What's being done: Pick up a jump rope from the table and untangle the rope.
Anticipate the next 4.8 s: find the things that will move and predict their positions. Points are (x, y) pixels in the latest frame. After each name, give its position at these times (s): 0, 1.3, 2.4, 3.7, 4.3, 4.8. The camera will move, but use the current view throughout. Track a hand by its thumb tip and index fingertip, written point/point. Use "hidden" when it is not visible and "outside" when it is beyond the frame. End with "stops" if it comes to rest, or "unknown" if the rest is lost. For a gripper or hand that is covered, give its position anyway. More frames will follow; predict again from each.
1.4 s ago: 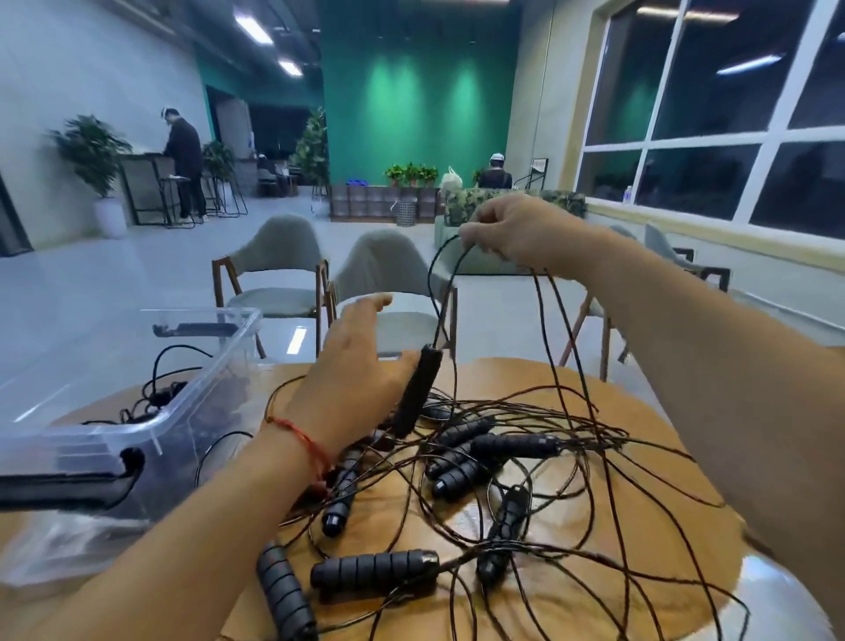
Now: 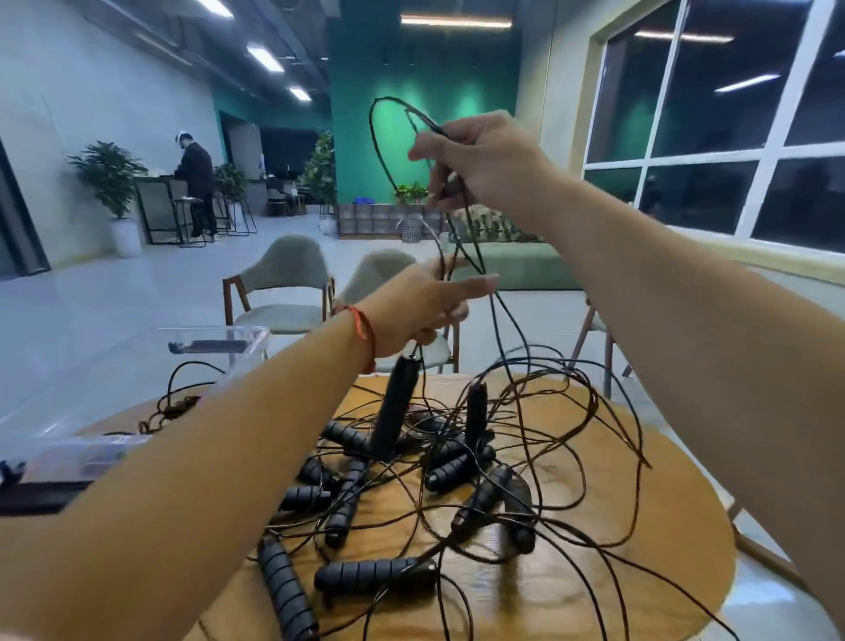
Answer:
black jump rope with foam handles: (416, 350) (356, 333) (430, 338) (387, 337) (364, 349) (358, 358)
left hand: (493, 283)/(474, 279) (371, 209)/(386, 230) (334, 361)/(326, 365) (404, 254)/(388, 238) (369, 277)/(395, 303) (357, 247)/(383, 269)
right hand: (420, 142)/(417, 162) (502, 113)/(492, 150) (499, 307)/(513, 314) (424, 227)/(418, 241) (420, 207)/(432, 194) (373, 338)/(357, 331)

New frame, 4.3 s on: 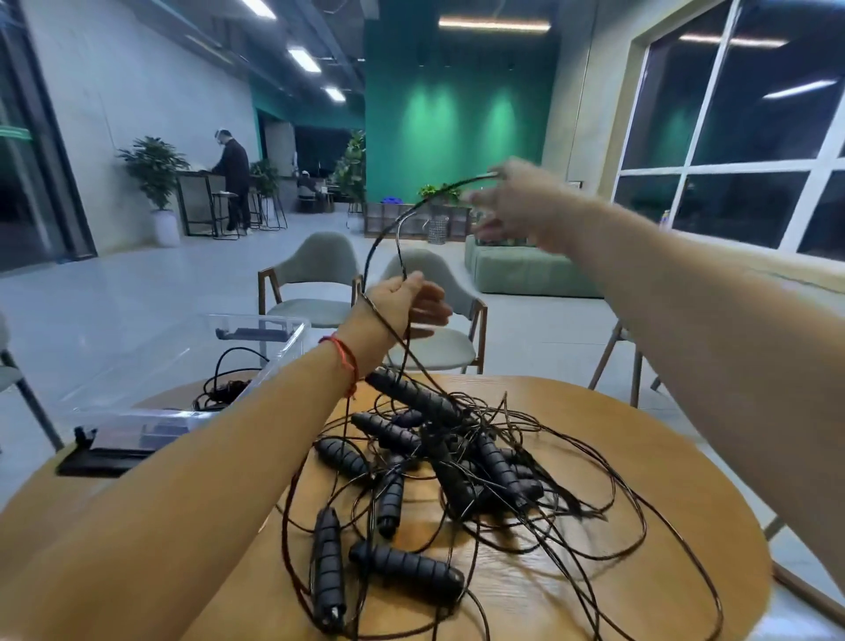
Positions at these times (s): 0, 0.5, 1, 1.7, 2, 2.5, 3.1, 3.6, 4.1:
black jump rope with foam handles: (407, 344) (402, 351) (447, 282) (453, 275) (440, 294) (419, 297) (452, 289) (404, 289) (426, 300)
left hand: (415, 274)/(439, 300) (406, 245)/(430, 267) (422, 360)/(411, 378) (431, 327)/(406, 300) (462, 303)/(464, 319) (429, 190)/(445, 212) (397, 355)/(381, 389) (458, 190)/(451, 224) (422, 234)/(392, 210)
right hand: (469, 208)/(479, 196) (416, 333)/(400, 326) (460, 150)/(451, 177) (495, 153)/(490, 180) (478, 154)/(472, 180) (377, 343)/(377, 386) (589, 113)/(575, 143) (368, 306)/(371, 315) (424, 166)/(408, 200)

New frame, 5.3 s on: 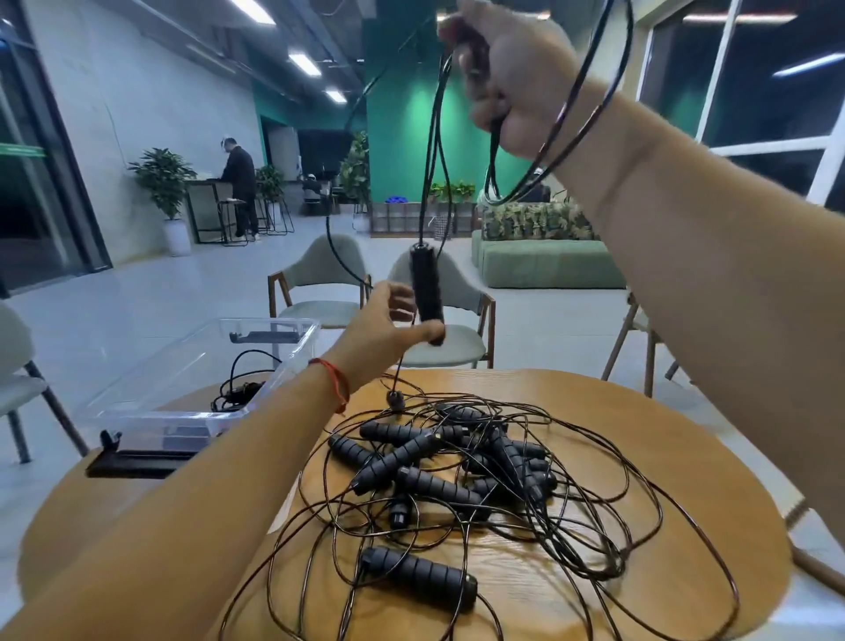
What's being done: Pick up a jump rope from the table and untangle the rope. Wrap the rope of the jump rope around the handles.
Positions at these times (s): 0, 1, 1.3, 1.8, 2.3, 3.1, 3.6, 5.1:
black jump rope with foam handles: hidden hidden hidden hidden (423, 318) (402, 360) (405, 372) (426, 362)

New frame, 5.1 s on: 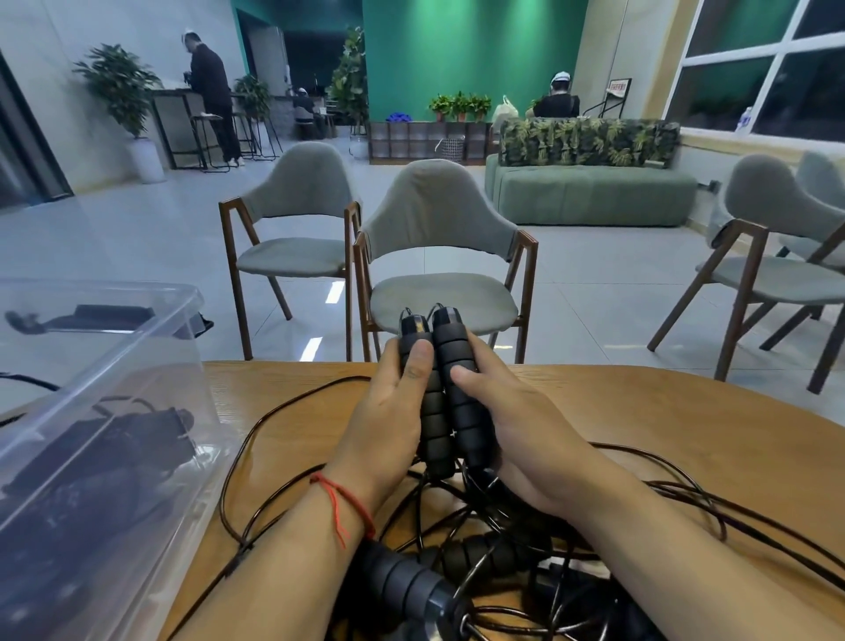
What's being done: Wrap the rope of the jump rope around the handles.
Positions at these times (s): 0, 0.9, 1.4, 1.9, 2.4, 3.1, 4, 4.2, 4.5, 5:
black jump rope with foam handles: (444, 390) (431, 349) (447, 375) (379, 354) (376, 370) (356, 372) (470, 420) (500, 432) (480, 403) (421, 378)
left hand: (425, 342)/(444, 335) (433, 345)/(446, 323) (455, 411)/(458, 391) (410, 377)/(421, 345) (400, 360)/(429, 331) (316, 317)/(355, 346) (489, 408)/(487, 432) (487, 422)/(504, 434) (446, 399)/(475, 332) (397, 357)/(429, 360)
right hand: (450, 364)/(436, 320) (424, 393)/(438, 297) (499, 376)/(471, 271) (488, 339)/(466, 375) (439, 390)/(434, 418) (471, 344)/(480, 361) (438, 388)/(460, 393) (465, 381)/(490, 379) (508, 327)/(508, 356) (458, 386)/(474, 416)

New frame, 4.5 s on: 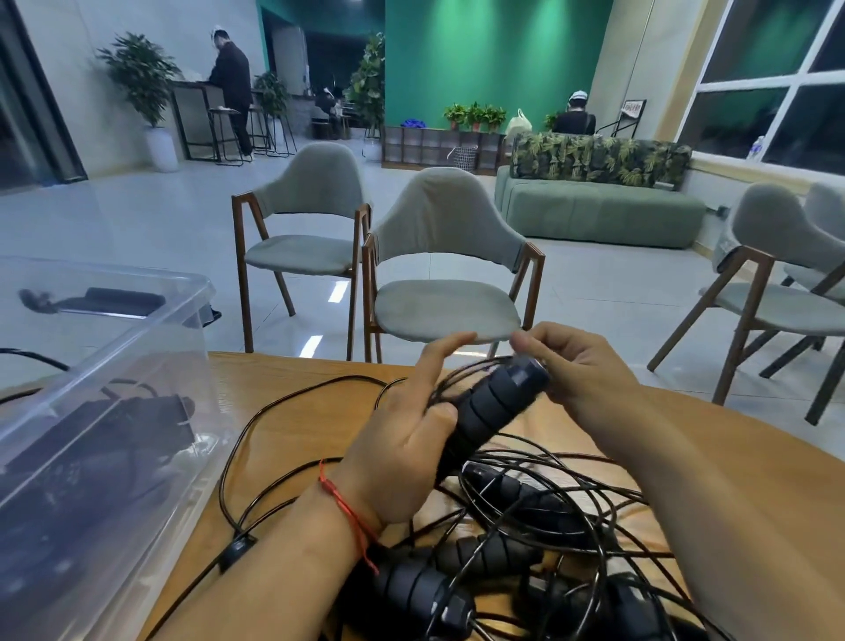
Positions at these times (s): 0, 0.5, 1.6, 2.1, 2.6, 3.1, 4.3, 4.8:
black jump rope with foam handles: (482, 410) (425, 382) (418, 379) (480, 422) (507, 450) (421, 352) (388, 342) (445, 363)
left hand: (450, 403)/(482, 340) (403, 360)/(433, 365) (387, 351)/(399, 369) (505, 459)/(480, 411) (496, 480)/(514, 376) (430, 365)/(434, 352) (385, 329)/(389, 335) (461, 398)/(450, 351)
right hand: (514, 338)/(512, 366) (461, 392)/(475, 423) (444, 393)/(449, 418) (484, 346)/(488, 359) (498, 391)/(509, 424) (459, 388)/(449, 371) (440, 393)/(442, 407) (441, 387)/(447, 411)

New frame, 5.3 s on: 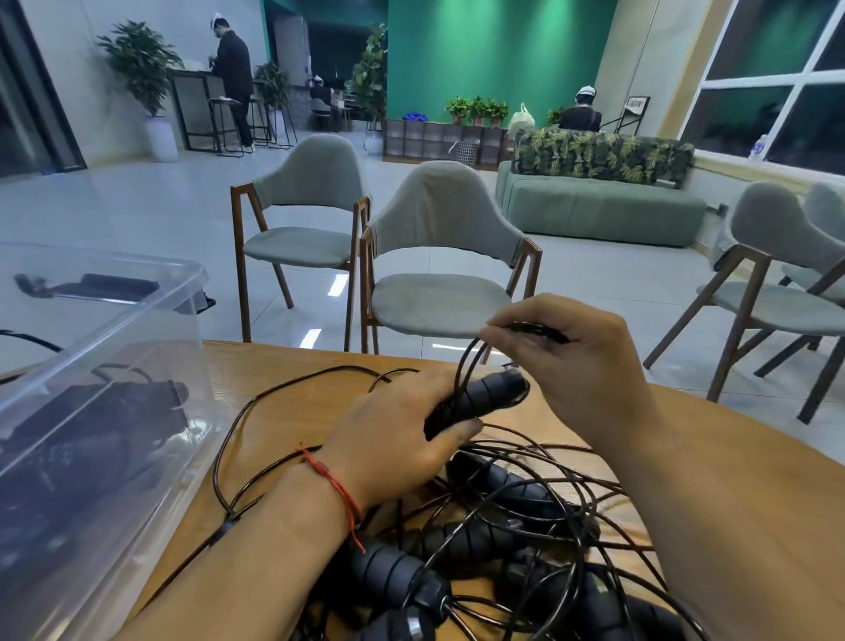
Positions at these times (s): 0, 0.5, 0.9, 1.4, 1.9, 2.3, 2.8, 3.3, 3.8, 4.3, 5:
black jump rope with foam handles: (469, 400) (482, 401) (456, 377) (419, 364) (419, 343) (401, 338) (436, 393) (495, 444) (469, 390) (382, 339) (412, 343)
left hand: (480, 421)/(477, 392) (478, 417)/(485, 360) (429, 366)/(460, 360) (386, 345)/(416, 355) (427, 349)/(415, 343) (410, 345)/(398, 347) (471, 397)/(455, 373) (508, 469)/(499, 425) (480, 408)/(471, 359) (381, 318)/(385, 327) (420, 350)/(415, 323)
right hand: (491, 336)/(494, 328) (485, 368)/(490, 381) (484, 358)/(475, 370) (457, 381)/(459, 408) (455, 375)/(460, 408) (439, 388)/(450, 405) (433, 372)/(447, 388) (474, 394)/(500, 405) (486, 391)/(489, 388) (468, 362)/(466, 382) (439, 369)/(441, 376)

